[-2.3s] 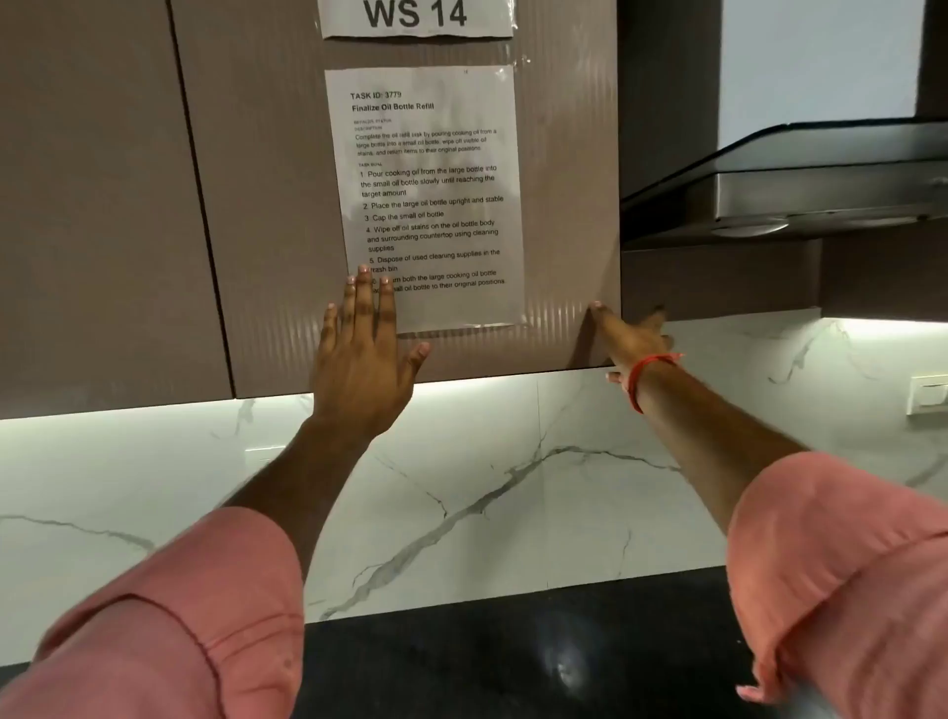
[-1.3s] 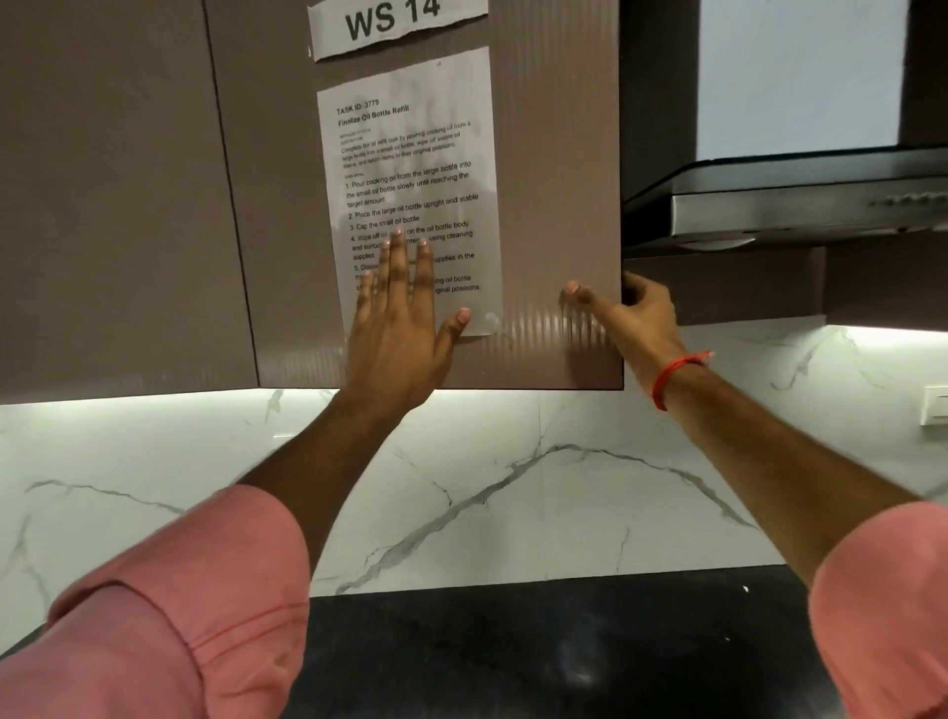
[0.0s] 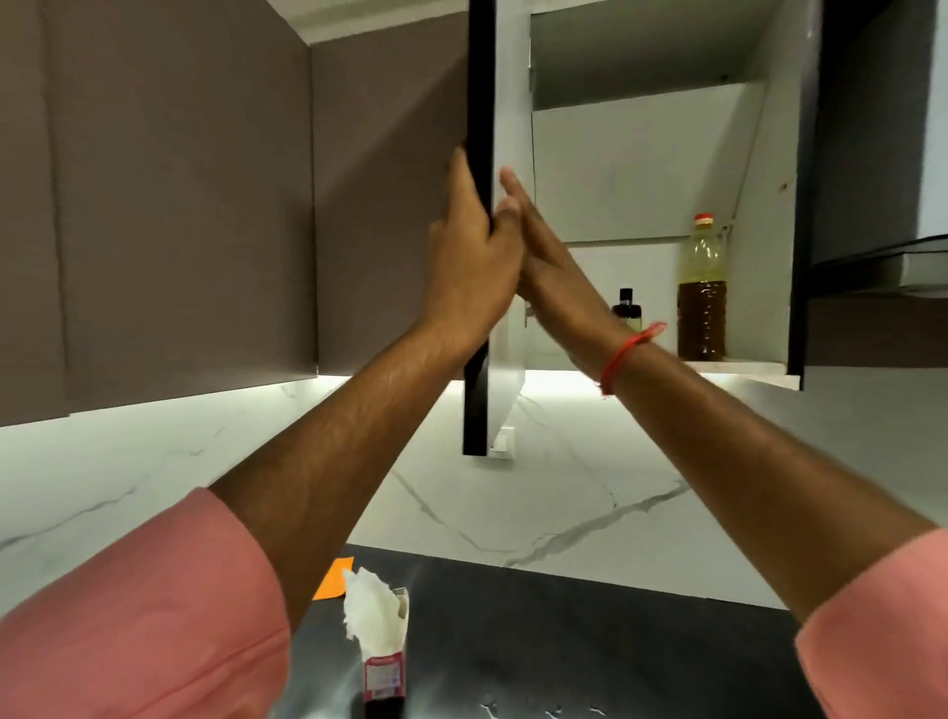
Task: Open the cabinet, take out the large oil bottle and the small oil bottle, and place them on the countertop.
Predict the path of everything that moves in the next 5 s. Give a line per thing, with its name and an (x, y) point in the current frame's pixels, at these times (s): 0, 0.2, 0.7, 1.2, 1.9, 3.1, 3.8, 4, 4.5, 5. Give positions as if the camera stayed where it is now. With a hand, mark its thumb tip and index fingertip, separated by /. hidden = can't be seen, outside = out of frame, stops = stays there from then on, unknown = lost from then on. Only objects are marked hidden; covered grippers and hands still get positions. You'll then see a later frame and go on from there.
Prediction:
brown cabinet door: (499, 163) (460, 172) (433, 180) (430, 199) (523, 274) stops
large plastic oil bottle: (702, 293) (702, 293) (702, 293) (702, 293) (702, 293) (702, 294) (706, 291) (709, 290) (744, 291) (738, 382)
small glass oil bottle: (628, 322) (628, 322) (628, 322) (628, 322) (628, 322) (626, 339) (634, 333) (630, 330) (644, 335) (651, 414)
black cap with yellow brush: (627, 305) (627, 305) (627, 305) (627, 305) (627, 305) (626, 306) (632, 300) (629, 295) (641, 296) (650, 370)
red bottle cap: (704, 218) (704, 218) (704, 218) (704, 218) (704, 218) (705, 219) (714, 215) (715, 211) (749, 197) (742, 284)
left hand: (511, 190)/(456, 139) (425, 206)/(381, 161) (365, 218)/(327, 189) (505, 248)/(493, 158) (653, 295)/(618, 264) (648, 329)/(628, 323) (652, 335)/(636, 325) (648, 331)/(634, 320) (659, 339)/(650, 326) (674, 426)/(658, 402)
right hand: (502, 223)/(509, 168) (424, 244)/(439, 185) (362, 288)/(383, 225) (453, 308)/(473, 245) (690, 308)/(705, 267) (674, 305)/(699, 295) (675, 309)/(701, 297) (679, 308)/(702, 294) (714, 316)/(735, 297) (714, 409)/(728, 383)

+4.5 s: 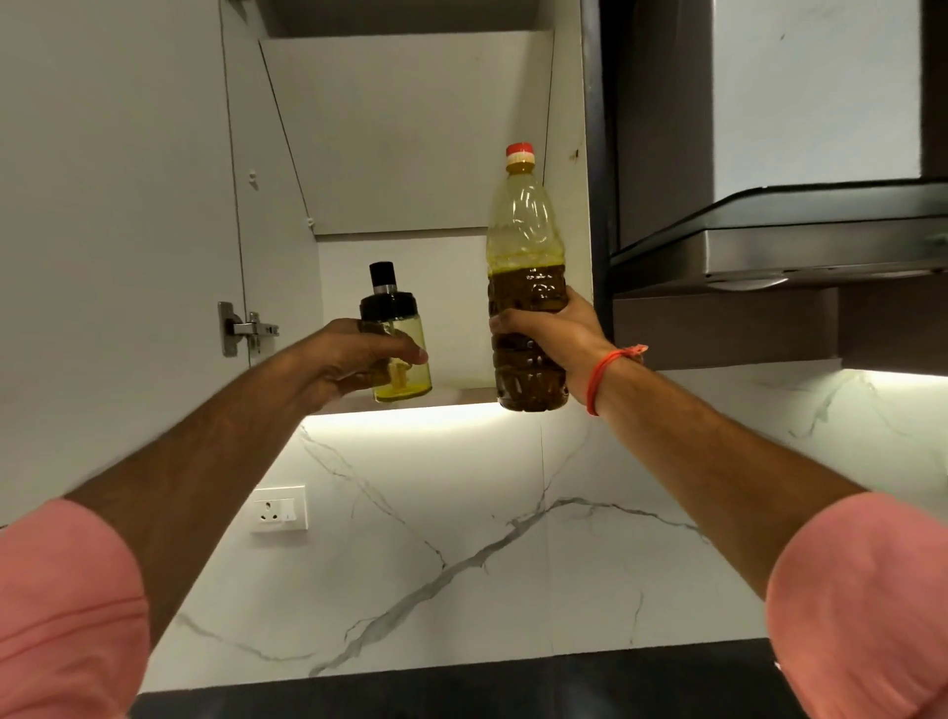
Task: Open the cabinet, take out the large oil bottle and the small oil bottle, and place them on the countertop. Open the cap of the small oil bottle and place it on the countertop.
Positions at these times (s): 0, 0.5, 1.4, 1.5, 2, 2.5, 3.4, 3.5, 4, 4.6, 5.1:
large plastic oil bottle: (527, 286) (522, 423) (516, 688) (519, 715) outside outside stops
small glass oil bottle: (398, 359) (401, 490) outside outside outside outside outside outside outside outside outside
black cap with yellow brush: (387, 298) (393, 417) (390, 707) outside outside outside outside outside outside outside outside
red bottle cap: (520, 150) (515, 275) (504, 566) (506, 593) (527, 715) outside stops
left hand: (420, 363)/(411, 343) (427, 512)/(419, 464) outside outside outside outside outside outside outside outside outside
right hand: (491, 325)/(523, 296) (490, 471)/(515, 423) outside/(510, 676) outside/(513, 706) outside outside outside outside outside outside outside

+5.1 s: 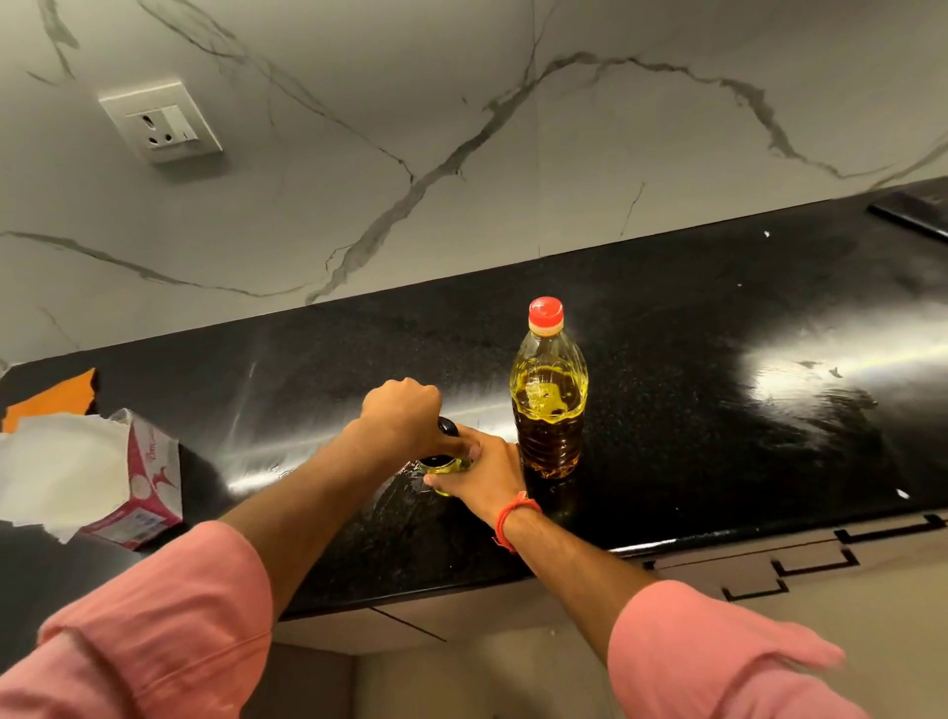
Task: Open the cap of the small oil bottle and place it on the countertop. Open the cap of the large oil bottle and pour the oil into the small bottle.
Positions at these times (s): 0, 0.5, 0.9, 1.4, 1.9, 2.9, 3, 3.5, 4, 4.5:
black cap with yellow brush: (441, 433) (444, 433) (424, 418) (349, 436) (354, 474) hidden hidden (354, 478) stops
left hand: (470, 450)/(425, 423) (447, 453)/(436, 416) (446, 422)/(410, 410) (366, 427)/(354, 426) (381, 485)/(343, 456) (441, 387)/(419, 307) (486, 353)/(479, 271) (553, 303)/(575, 288) (582, 297)/(515, 309) (555, 319)/(575, 301)
right hand: (423, 481)/(436, 441) (422, 480)/(438, 446) (422, 481)/(436, 442) (425, 482)/(440, 442) (427, 481)/(445, 434) (528, 371)/(570, 309) (521, 364)/(550, 305) (524, 350)/(528, 331) (532, 360)/(536, 326) (527, 382)/(544, 330)

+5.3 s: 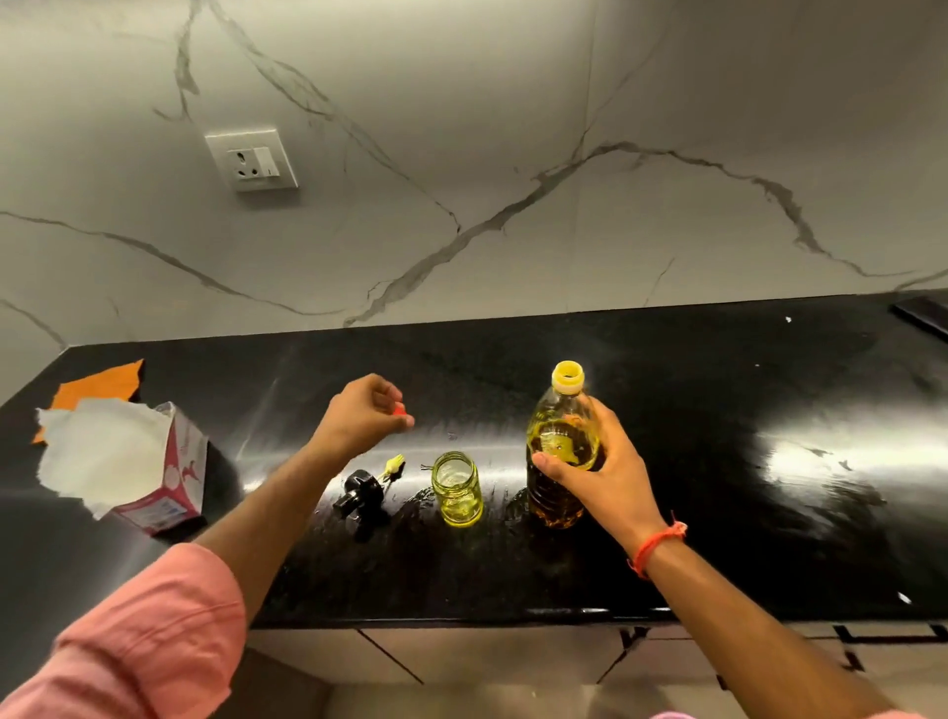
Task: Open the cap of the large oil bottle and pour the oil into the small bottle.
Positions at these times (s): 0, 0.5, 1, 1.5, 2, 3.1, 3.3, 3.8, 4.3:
large plastic oil bottle: (561, 449) (573, 452) (574, 451) (557, 447) (557, 442) (582, 444) stops
red bottle cap: (398, 409) (367, 447) stops
left hand: (412, 425)/(399, 403) (367, 458)/(360, 430) (367, 428)/(362, 401) (467, 501)/(429, 444) (484, 502)/(459, 462) stops
right hand: (534, 462)/(573, 400) (521, 485)/(562, 434) (522, 475)/(555, 433) (525, 476)/(547, 426) (551, 485)/(551, 423) (572, 481)/(557, 427) stops

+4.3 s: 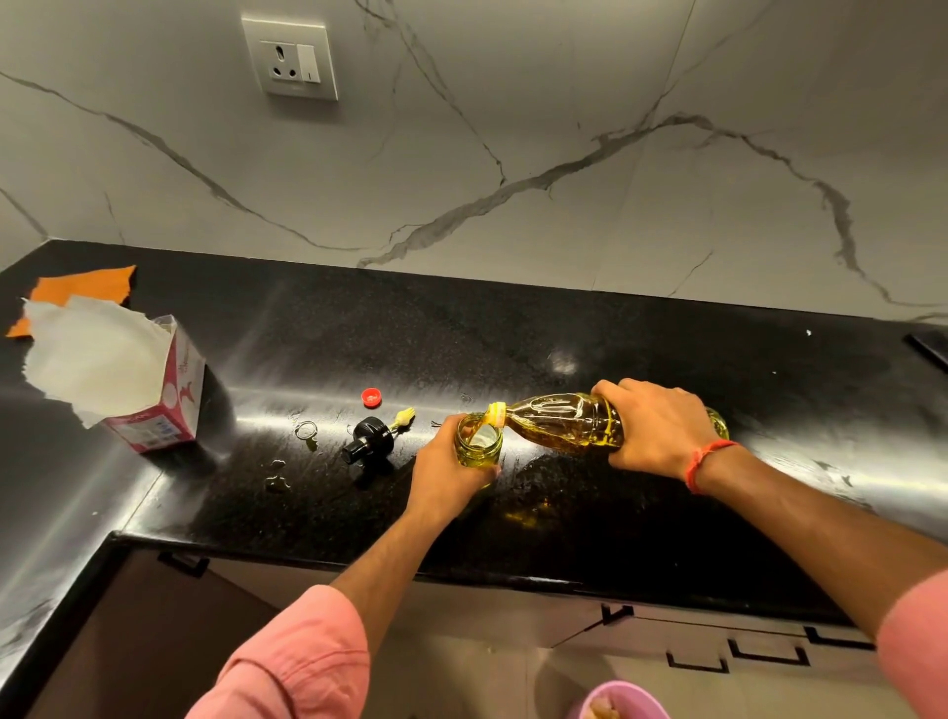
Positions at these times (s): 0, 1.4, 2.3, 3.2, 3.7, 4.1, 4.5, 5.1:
large plastic oil bottle: (606, 422) (614, 418) (614, 417) (618, 416) stops
right hand: (595, 456)/(588, 402) (606, 454)/(599, 396) (605, 452)/(598, 397) (610, 453)/(602, 393) stops

